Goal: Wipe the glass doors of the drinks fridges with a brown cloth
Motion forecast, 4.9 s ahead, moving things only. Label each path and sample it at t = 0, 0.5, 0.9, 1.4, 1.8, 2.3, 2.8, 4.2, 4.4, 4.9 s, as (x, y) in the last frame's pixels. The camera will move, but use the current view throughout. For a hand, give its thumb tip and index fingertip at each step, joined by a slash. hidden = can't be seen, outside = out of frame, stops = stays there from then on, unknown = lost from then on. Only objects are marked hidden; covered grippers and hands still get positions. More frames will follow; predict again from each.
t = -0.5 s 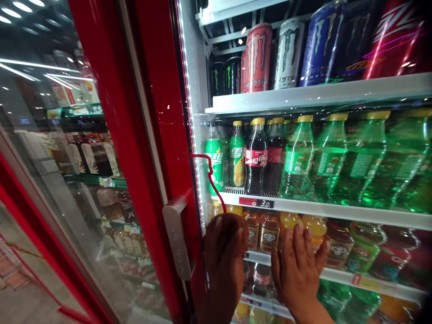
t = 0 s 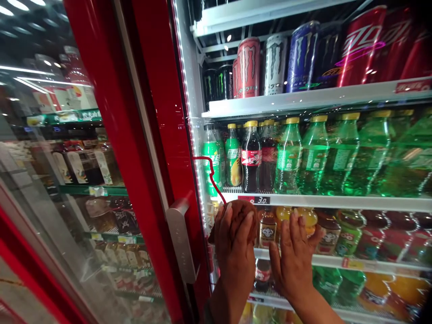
brown cloth: (238, 219) (245, 208) (239, 193) (253, 193) (268, 188) (292, 189) (322, 186) (379, 180) (370, 163) (395, 164)
left hand: (243, 232)/(251, 216) (242, 233)/(230, 203) (224, 222)/(217, 166) (246, 210)/(228, 169) (238, 187)/(235, 164) (251, 186)/(255, 161) (266, 188)/(272, 162) (305, 183)/(313, 157) (309, 183)/(316, 156) (347, 189)/(364, 157)
right hand: (273, 240)/(284, 223) (244, 226)/(261, 200) (234, 211)/(227, 199) (251, 202)/(243, 193) (269, 199)/(260, 190) (286, 197)/(278, 189) (309, 194)/(306, 184) (359, 192)/(362, 180) (356, 184)/(360, 172) (383, 186)/(383, 175)

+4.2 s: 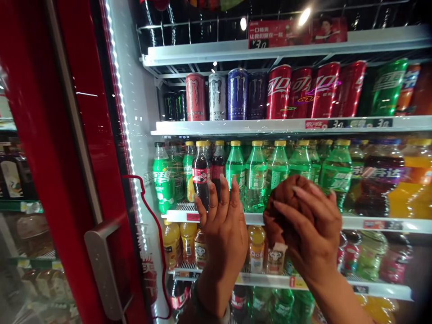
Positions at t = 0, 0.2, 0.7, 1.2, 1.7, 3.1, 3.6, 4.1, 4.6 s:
brown cloth: (286, 205) (279, 189) (296, 191) (313, 198) (339, 201) (389, 203) (410, 209) outside outside
left hand: (236, 205)/(234, 182) (239, 205)/(236, 181) (269, 212)/(274, 183) (283, 209)/(292, 181) (307, 214)/(314, 186) (340, 216)/(354, 189) (348, 210)/(361, 183) (386, 208)/(410, 178) (426, 210)/outside
right hand: (275, 215)/(272, 205) (272, 208)/(269, 198) (291, 210)/(285, 201) (311, 215)/(306, 207) (335, 216)/(331, 209) (373, 222)/(379, 212) (390, 221)/(398, 212) (427, 208)/outside outside

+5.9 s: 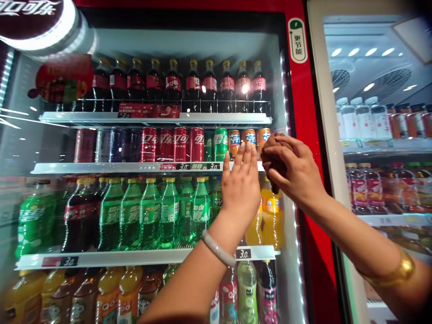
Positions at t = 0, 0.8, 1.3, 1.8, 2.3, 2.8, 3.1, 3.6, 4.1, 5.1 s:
brown cloth: (272, 157) (266, 140) (252, 133) (225, 137) (203, 141) (188, 138) (184, 137) (164, 140) (141, 132) (82, 149)
left hand: (253, 175)/(256, 149) (249, 149)/(248, 128) (234, 148)/(235, 126) (214, 144)/(217, 120) (194, 144)/(199, 119) (176, 143)/(180, 119) (167, 147)/(172, 121) (147, 145)/(150, 120) (122, 138)/(124, 114) (80, 146)/(86, 123)
right hand: (270, 172)/(266, 157) (261, 148)/(254, 138) (247, 140)/(244, 132) (227, 137)/(215, 122) (202, 142)/(194, 125) (186, 137)/(180, 123) (181, 139)/(174, 127) (162, 141)/(154, 129) (138, 133)/(128, 121) (81, 143)/(72, 134)

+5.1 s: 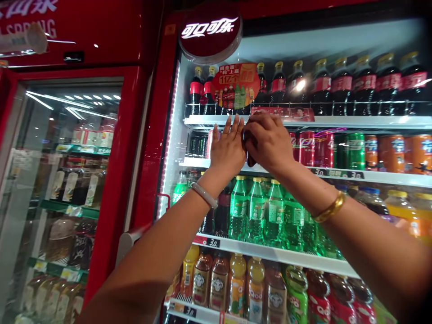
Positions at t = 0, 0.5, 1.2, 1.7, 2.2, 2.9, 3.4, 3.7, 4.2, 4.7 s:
brown cloth: (250, 144) (225, 149) (224, 147) (200, 161) (183, 156) (167, 127) (156, 164) (155, 160) (139, 178) (134, 186)
left hand: (243, 141)/(246, 120) (219, 147)/(221, 127) (204, 156)/(206, 138) (197, 167)/(199, 150) (181, 156)/(187, 140) (164, 138)/(168, 117) (156, 165)/(158, 143) (152, 178)/(156, 156) (137, 183)/(138, 160) (129, 190)/(131, 166)
right hand: (252, 138)/(244, 130) (226, 148)/(217, 140) (218, 147)/(210, 140) (202, 169)/(192, 158) (182, 154)/(173, 144) (168, 134)/(158, 114) (156, 160)/(147, 145) (154, 164)/(144, 146) (141, 182)/(130, 166) (138, 188)/(126, 172)

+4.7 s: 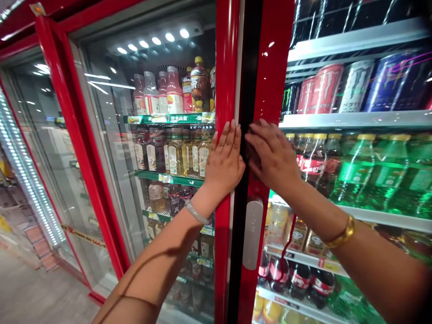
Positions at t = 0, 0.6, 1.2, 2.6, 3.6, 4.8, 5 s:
brown cloth: (252, 151) (253, 173) (254, 197) (265, 256) outside hidden hidden
red-framed glass door of the Coca-Cola fridge: (348, 184) (348, 184) (348, 184) (348, 184) (431, 223) hidden hidden
left hand: (237, 156)/(241, 128) (242, 185)/(245, 159) (242, 212)/(245, 188) (245, 275)/(246, 246) outside/(250, 318) unknown
right hand: (251, 154)/(244, 135) (254, 177)/(244, 159) (249, 209)/(244, 196) (260, 261)/(272, 237) outside/(291, 293) unknown

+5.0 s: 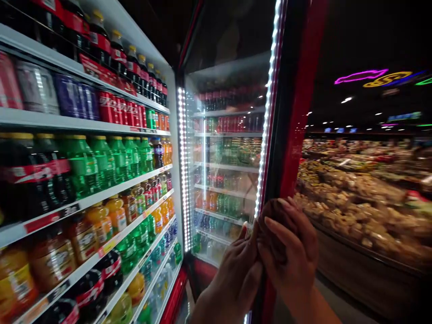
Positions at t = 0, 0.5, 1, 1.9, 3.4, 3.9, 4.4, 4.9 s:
brown cloth: (275, 225) (302, 214) (306, 184) (315, 114) (261, 92) (250, 105) (249, 109) (245, 108)
red-framed glass door of the Coca-Cola fridge: (233, 167) (236, 169) (244, 163) (239, 154) stops
left hand: (256, 272)/(256, 233) (221, 210)/(219, 187) (292, 200)/(295, 176) (297, 134)/(298, 114) (253, 102)/(256, 82) (246, 109)/(249, 91) (237, 111)/(240, 94) (237, 111)/(238, 95)
right hand: (264, 235)/(266, 227) (293, 224)/(290, 215) (297, 191)/(300, 180) (308, 121)/(305, 109) (261, 101)/(256, 88) (252, 111)/(246, 100) (251, 110)/(243, 102) (246, 112)/(238, 103)

